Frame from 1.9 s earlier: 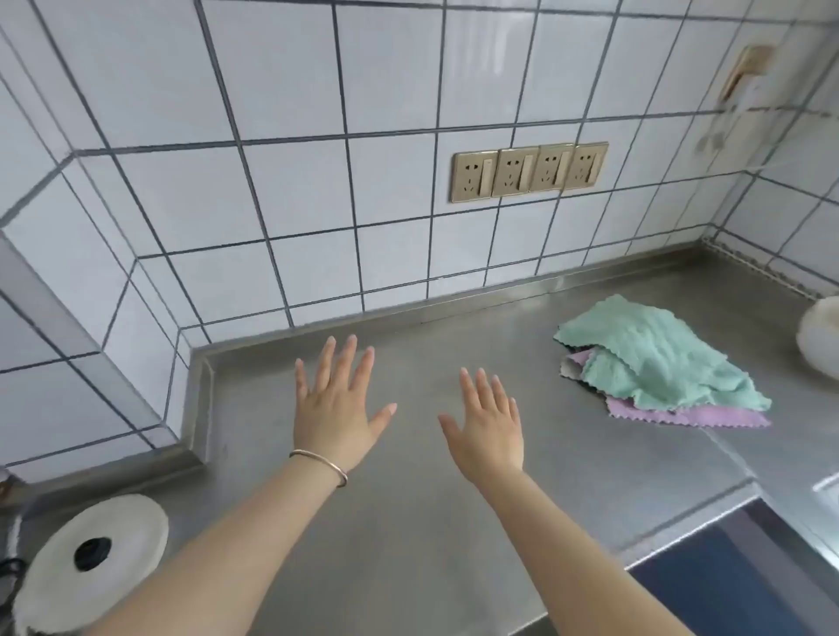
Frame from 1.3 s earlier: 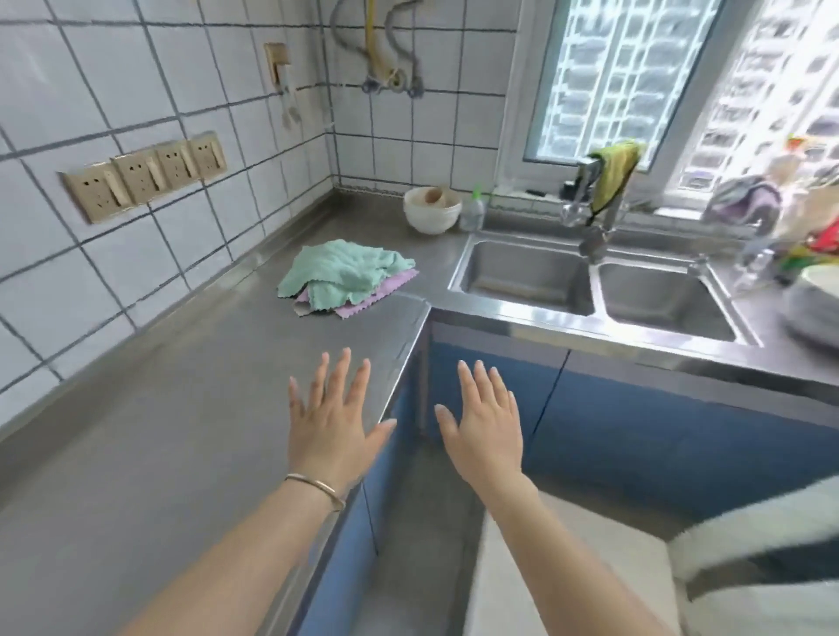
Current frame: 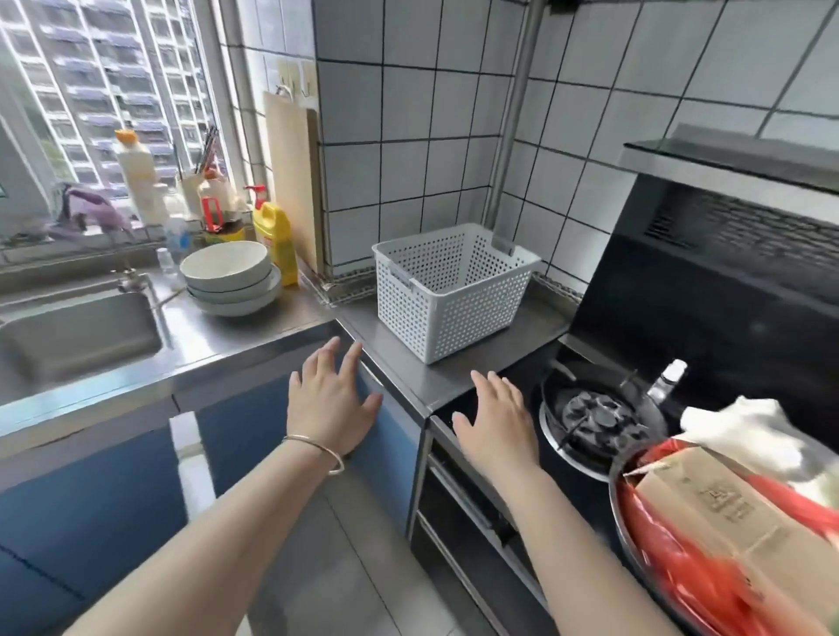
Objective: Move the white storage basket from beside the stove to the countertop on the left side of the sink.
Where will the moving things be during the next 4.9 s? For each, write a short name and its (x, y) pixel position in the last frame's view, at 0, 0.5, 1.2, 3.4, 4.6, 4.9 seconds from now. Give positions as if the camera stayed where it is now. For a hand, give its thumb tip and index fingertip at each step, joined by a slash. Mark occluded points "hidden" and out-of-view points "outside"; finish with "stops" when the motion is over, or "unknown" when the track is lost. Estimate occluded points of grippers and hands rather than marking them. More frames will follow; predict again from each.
left hand: (381, 388)/(358, 337) (407, 303)/(385, 285) (398, 268)/(399, 286) unknown
right hand: (459, 406)/(478, 363) (509, 270)/(506, 263) (507, 249)/(513, 241) unknown

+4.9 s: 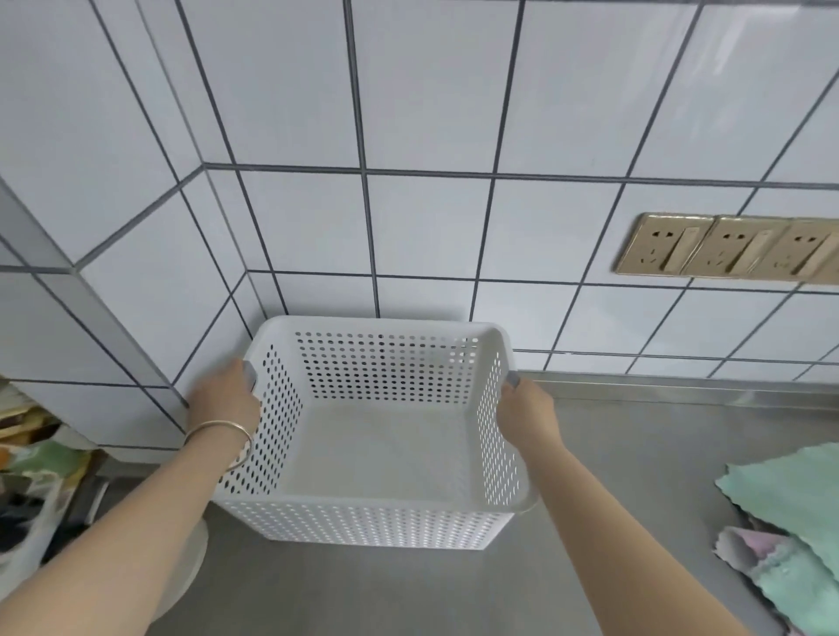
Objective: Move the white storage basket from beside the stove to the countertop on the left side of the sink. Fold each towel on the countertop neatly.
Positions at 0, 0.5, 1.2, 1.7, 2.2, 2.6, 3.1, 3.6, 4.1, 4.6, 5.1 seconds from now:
green and pink towel: (793, 496) (793, 496) (793, 496) (813, 530) (826, 531) (797, 523) (640, 411) (567, 568) (577, 593) outside outside
left hand: (228, 395)/(239, 395) (263, 376)/(247, 348) outside (834, 626)/(835, 629) outside (794, 506)/(793, 496) (657, 376)/(678, 363) outside outside outside (514, 607)/(495, 594)
right hand: (517, 391)/(504, 402) (513, 375)/(519, 392) outside outside outside outside outside outside outside outside (742, 617)/(733, 617)

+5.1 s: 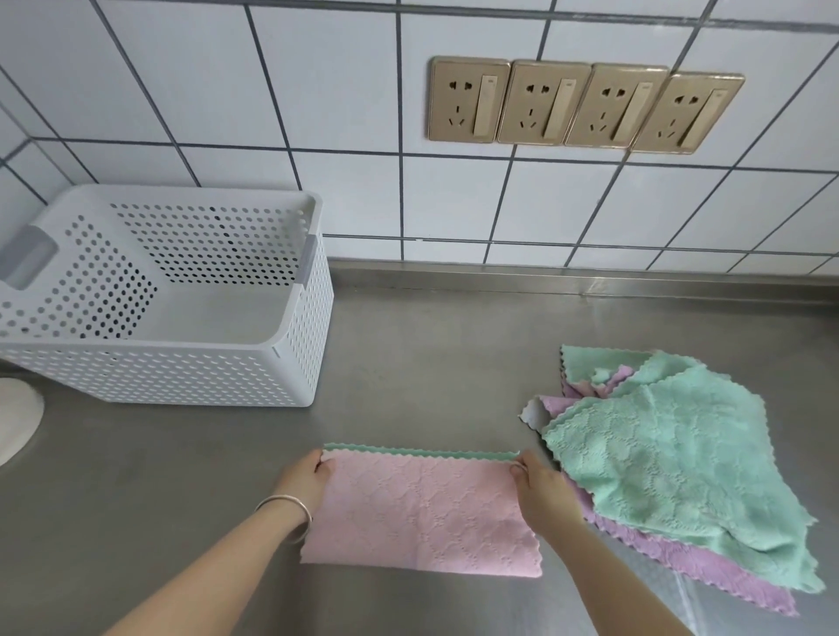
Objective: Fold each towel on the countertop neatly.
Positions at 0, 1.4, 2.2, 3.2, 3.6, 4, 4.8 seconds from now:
green and pink towel: (422, 511) (436, 512) (382, 499) (362, 501) (362, 502) (369, 484) (392, 335)
left hand: (327, 461)/(321, 454) (443, 557)/(446, 485) (367, 470)/(354, 451) (325, 459)/(319, 466) (316, 486)/(305, 454) (365, 562)/(370, 486) (392, 357)/(388, 325)
right hand: (516, 462)/(515, 464) (517, 545)/(510, 559) (398, 604)/(407, 492) (408, 568)/(387, 487) (381, 559)/(378, 505) (390, 550)/(383, 497) (401, 377)/(405, 340)

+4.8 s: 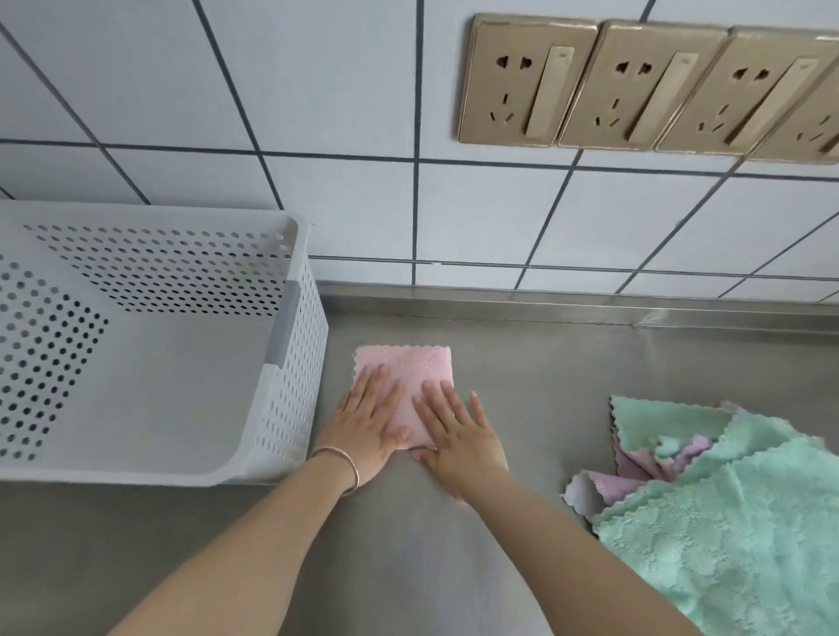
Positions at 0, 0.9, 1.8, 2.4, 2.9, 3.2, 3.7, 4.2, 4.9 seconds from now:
green and pink towel: (734, 544) (783, 545) outside (700, 379) (497, 569) (485, 629) (486, 599) (484, 571) (481, 566)
left hand: (404, 428)/(397, 371) (594, 561)/(591, 536) outside (611, 245)/(604, 239) outside outside (358, 582)/(374, 571) (369, 520)/(366, 513) (420, 607)/(420, 541)
right hand: (413, 443)/(418, 391) (636, 607)/(666, 595) outside outside outside outside (611, 607)/(614, 631) (593, 537)/(599, 556) (596, 626)/(624, 593)

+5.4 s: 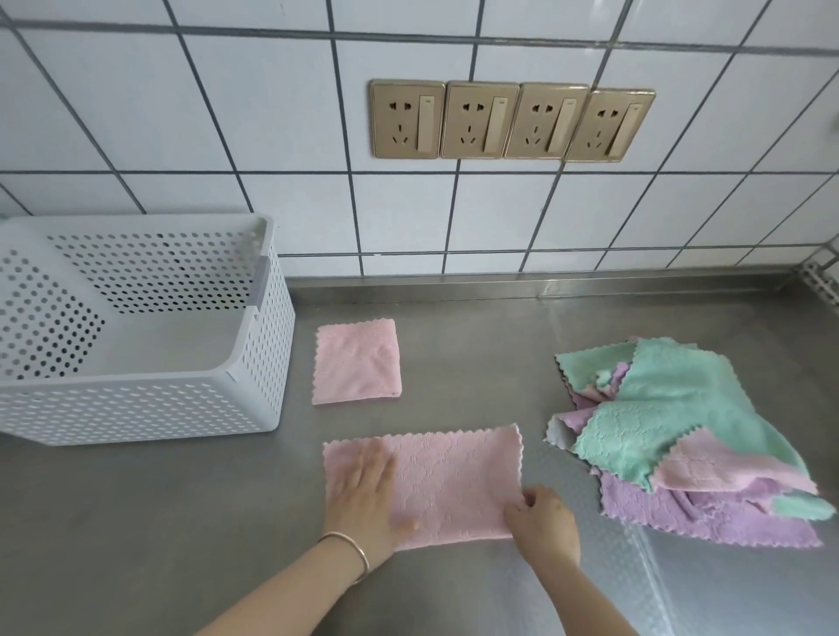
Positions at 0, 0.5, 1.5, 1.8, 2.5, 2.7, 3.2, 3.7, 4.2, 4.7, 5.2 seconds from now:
green and pink towel: (430, 485) (409, 469) (375, 492) (378, 487) (441, 462) (460, 430) (461, 346) (458, 342) (460, 351) stops
green and pink towel: (682, 422) (682, 422) (682, 422) (682, 422) (682, 422) (682, 422) (682, 422) (682, 422) (698, 403) (725, 395) (705, 393)
left hand: (416, 514)/(390, 472) (402, 454)/(400, 468) (318, 474)/(306, 441) (369, 527)/(361, 475) (449, 517)/(422, 456) (468, 471)/(454, 415) (477, 378)/(456, 335) (490, 389)/(481, 338) (565, 494)/(588, 469) (655, 444)/(649, 440) (615, 334)/(611, 333)
right hand: (516, 510)/(519, 507) (423, 531)/(417, 507) (382, 578)/(390, 494) (384, 533)/(388, 478) (445, 518)/(452, 455) (464, 469)/(470, 424) (473, 374)/(466, 350) (497, 391)/(492, 353) (681, 516)/(656, 464) (733, 442)/(749, 451) (767, 379)/(790, 387)

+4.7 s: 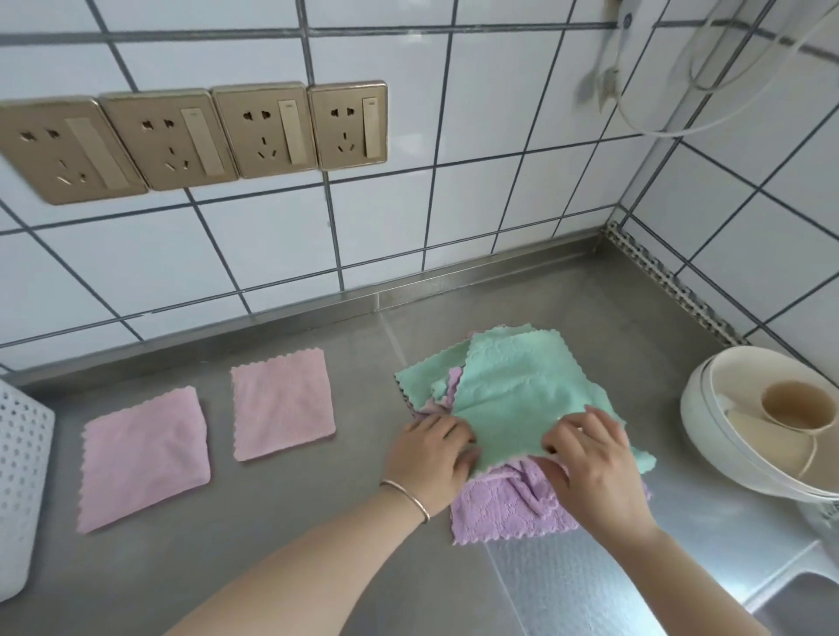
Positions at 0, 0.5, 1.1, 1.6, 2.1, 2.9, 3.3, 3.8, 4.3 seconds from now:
green and pink towel: (524, 396) (498, 403) (153, 461) outside outside (241, 628) (240, 623) (248, 625) outside
left hand: (478, 463)/(475, 457) (397, 365)/(398, 363) outside outside outside (108, 635)/outside outside/(168, 589) outside/(239, 585) (241, 593)/(253, 594)
right hand: (538, 445)/(553, 450) (546, 377)/(566, 381) (301, 405)/(308, 391) outside (358, 609)/(372, 622) (348, 536)/(355, 555) (350, 589)/(379, 543) (355, 628)/(372, 611) outside

